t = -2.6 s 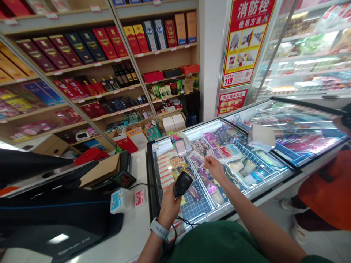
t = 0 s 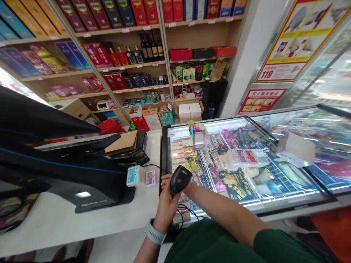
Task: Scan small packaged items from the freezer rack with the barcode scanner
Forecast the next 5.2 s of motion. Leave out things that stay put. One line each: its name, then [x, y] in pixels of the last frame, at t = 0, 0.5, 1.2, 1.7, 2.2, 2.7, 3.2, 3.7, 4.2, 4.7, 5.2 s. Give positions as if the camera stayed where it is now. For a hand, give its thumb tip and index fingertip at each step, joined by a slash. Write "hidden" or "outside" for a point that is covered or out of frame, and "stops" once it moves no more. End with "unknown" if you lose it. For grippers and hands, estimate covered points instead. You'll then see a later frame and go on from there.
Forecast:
black handheld barcode scanner: [180, 180] [198, 181] [205, 184] [205, 183] [204, 182] stops
small clear box with purple label: hidden hidden [241, 157] [237, 158] [232, 159] [230, 164] [228, 163] [228, 165] [227, 162] [225, 159] [221, 160]
left hand: [180, 190]/[177, 177] [197, 191]/[196, 178] [205, 194]/[203, 181] [204, 194]/[203, 180] [202, 193]/[201, 179] [201, 193]/[201, 179] stops

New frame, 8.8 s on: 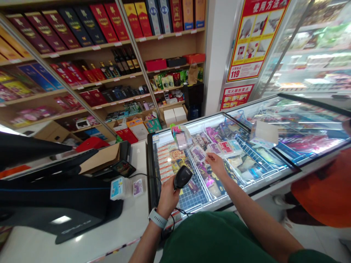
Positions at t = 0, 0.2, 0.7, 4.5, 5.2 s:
small clear box with purple label: [199, 154] [199, 154] [198, 153] [137, 187] [137, 187]

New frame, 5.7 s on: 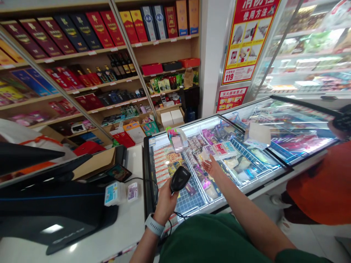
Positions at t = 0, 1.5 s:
small clear box with purple label: [208, 152] [201, 158]

